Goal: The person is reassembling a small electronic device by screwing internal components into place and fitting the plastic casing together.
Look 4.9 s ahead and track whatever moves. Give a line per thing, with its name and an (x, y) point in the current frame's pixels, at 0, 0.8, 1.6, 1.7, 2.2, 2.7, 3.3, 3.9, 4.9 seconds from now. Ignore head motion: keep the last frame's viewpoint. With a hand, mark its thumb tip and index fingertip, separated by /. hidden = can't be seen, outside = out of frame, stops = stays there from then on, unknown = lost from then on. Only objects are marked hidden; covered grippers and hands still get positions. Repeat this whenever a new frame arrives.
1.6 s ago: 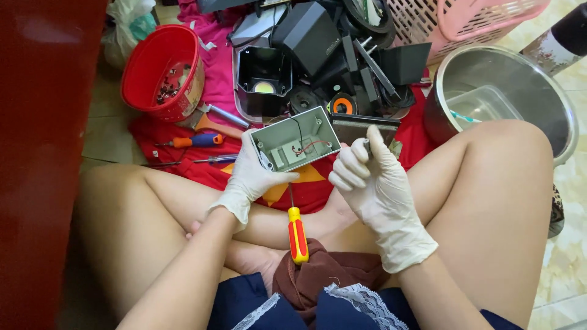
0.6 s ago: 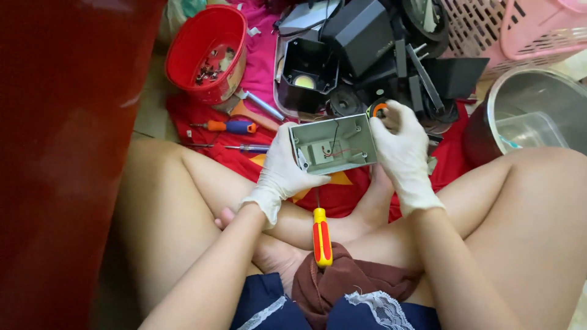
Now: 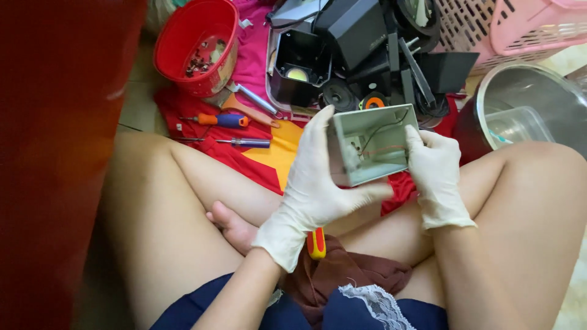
gray plastic speaker casing: (371, 145) (353, 143) (295, 128) (313, 143) (313, 167) stops
yellow and red screwdriver: (316, 240) (316, 240) (446, 147) (504, 142) (373, 139) (365, 138) (365, 138) (356, 140) (350, 145)
left hand: (385, 192)/(329, 108) (347, 188)/(315, 124) (303, 168)/(259, 118) (314, 186)/(279, 127) (319, 205)/(292, 148) stops
right hand: (411, 130)/(408, 145) (413, 132)/(404, 135) (398, 149)/(413, 137) (470, 122)/(474, 121) (344, 129)/(345, 132) (335, 127)/(333, 131) (331, 128)/(331, 133) (323, 132)/(324, 137) (316, 136)/(319, 138)

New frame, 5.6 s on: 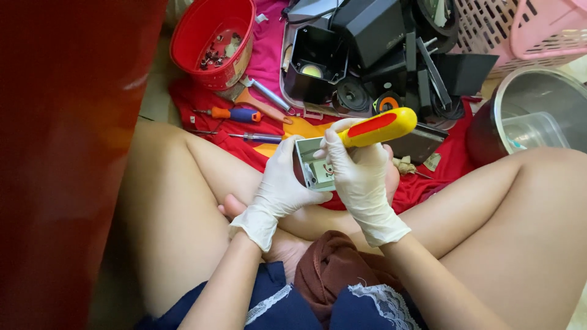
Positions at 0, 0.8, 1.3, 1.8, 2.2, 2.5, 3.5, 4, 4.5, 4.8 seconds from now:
gray plastic speaker casing: (323, 163) (322, 163) (319, 165) (340, 153) (382, 160) (359, 152) (349, 161) stops
yellow and red screwdriver: (360, 134) (362, 128) (351, 138) (470, 128) (545, 163) (507, 158) (495, 162) (487, 162) (474, 163) (480, 161)
left hand: (335, 199)/(308, 145) (336, 197)/(307, 143) (329, 185)/(307, 148) (337, 185)/(310, 131) (375, 193)/(371, 142) (357, 189)/(323, 137) (311, 140)/(311, 143) (316, 186)/(311, 186) (244, 82)/(238, 80) (203, 72)/(189, 42)
right hand: (327, 129)/(330, 128) (329, 125)/(329, 125) (316, 139)/(320, 134) (422, 113)/(432, 110) (520, 144)/(519, 138) (484, 144)/(480, 139) (469, 143)/(476, 142) (463, 144)/(469, 142) (454, 147)/(460, 145) (460, 148)/(461, 142)

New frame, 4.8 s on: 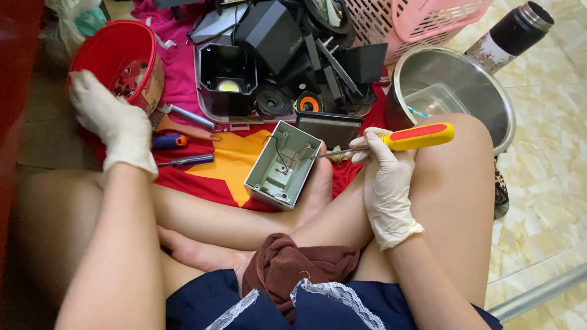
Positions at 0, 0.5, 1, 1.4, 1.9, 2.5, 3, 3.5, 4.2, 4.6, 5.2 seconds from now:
gray plastic speaker casing: (283, 165) (283, 165) (287, 166) (279, 172) (268, 171) (269, 169) (268, 171) (274, 171) (272, 172) (251, 176) (247, 177)
yellow and red screwdriver: (391, 142) (384, 148) (388, 147) (361, 151) (348, 156) (349, 154) (352, 152) (391, 143) (382, 155) (392, 154) (361, 160)
left hand: (117, 104)/(92, 76) (231, 162)/(232, 158) (292, 215)/(278, 197) (294, 216)/(274, 207) (294, 214)/(272, 209) (296, 212)/(272, 209) (294, 219)/(272, 201) (268, 216)/(246, 197) (300, 191)/(278, 165) (220, 140)/(227, 154) (200, 146)/(205, 159)
right hand: (372, 135)/(373, 129) (373, 131)/(369, 133) (377, 133)/(376, 132) (353, 134)/(346, 137) (342, 141)/(331, 144) (342, 138)/(335, 140) (347, 134)/(335, 138) (380, 125)/(380, 123) (369, 144)/(362, 137) (403, 134)/(394, 131) (363, 148)/(353, 143)

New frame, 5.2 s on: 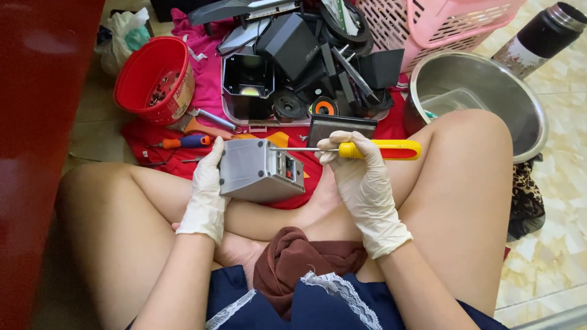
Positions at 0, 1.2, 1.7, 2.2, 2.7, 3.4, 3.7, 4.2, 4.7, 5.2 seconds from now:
gray plastic speaker casing: (260, 171) (257, 175) (261, 171) (259, 170) (244, 164) (208, 143) (203, 154) (204, 158) (207, 158) (194, 157)
yellow and red screwdriver: (356, 149) (299, 139) (305, 123) (303, 127) (293, 125) (268, 141) (253, 163) (242, 188) (256, 159) (230, 174)
left hand: (218, 140)/(223, 153) (224, 141)/(232, 152) (224, 141)/(231, 153) (223, 140)/(230, 152) (207, 132)/(215, 146) (189, 91)/(190, 105) (182, 96)/(180, 105) (161, 157)/(158, 159) (174, 170)/(171, 171) (177, 124)/(175, 126)
right hand: (357, 138)/(349, 134) (270, 132)/(263, 132) (294, 113)/(299, 96) (318, 119)/(318, 111) (299, 133)/(298, 121) (265, 159)/(255, 134) (255, 164)/(236, 138) (241, 177)/(232, 183) (255, 158)/(241, 140) (228, 182)/(223, 164)

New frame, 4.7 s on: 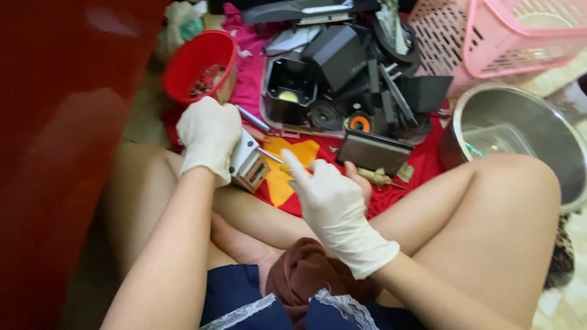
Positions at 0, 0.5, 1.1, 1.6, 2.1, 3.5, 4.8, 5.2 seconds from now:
gray plastic speaker casing: (238, 158) (229, 157) (226, 157) (232, 161) (232, 159) (234, 164) (238, 170) (241, 170)
yellow and red screwdriver: (295, 172) (268, 182) (270, 185) (279, 188) (275, 191) (287, 188) (290, 195) (293, 202)
left hand: (206, 165)/(203, 165) (220, 123)/(217, 125) (188, 117)/(197, 130) (206, 105)/(210, 117) (207, 115)/(210, 126) (212, 115)/(208, 123) (218, 123)/(210, 128) (224, 125)/(215, 129)
right hand: (295, 171)/(284, 151) (264, 190)/(263, 172) (265, 207)/(280, 196) (279, 195)/(282, 170) (281, 176)/(286, 198) (280, 195)/(277, 173) (287, 199)/(281, 181) (289, 202)/(285, 186)

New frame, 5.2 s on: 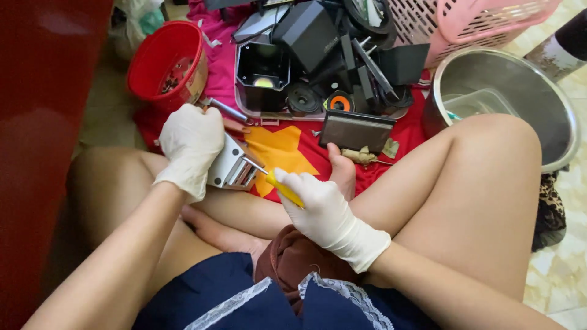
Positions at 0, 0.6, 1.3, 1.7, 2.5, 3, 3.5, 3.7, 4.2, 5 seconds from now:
gray plastic speaker casing: (227, 161) (221, 154) (218, 161) (220, 152) (227, 158) (222, 155) (221, 149) (227, 151) (237, 149) (236, 143)
yellow and red screwdriver: (279, 184) (277, 170) (273, 175) (273, 178) (280, 168) (266, 176) (263, 177) (276, 179) (291, 160) (290, 158)
left hand: (203, 118)/(196, 124) (194, 119)/(186, 123) (199, 113)/(189, 122) (197, 126)/(189, 134) (218, 106)/(212, 114) (216, 102)/(212, 112) (211, 100)/(208, 110) (222, 102)/(216, 108) (243, 99)/(232, 102) (236, 92)/(227, 95)
right hand: (276, 185)/(269, 169) (275, 179)/(283, 180) (273, 179)/(267, 167) (276, 162)/(279, 179) (277, 180)/(270, 142) (257, 189)/(257, 160) (263, 164)/(265, 180) (263, 183)/(271, 187) (286, 166)/(284, 149) (283, 169)/(291, 165)

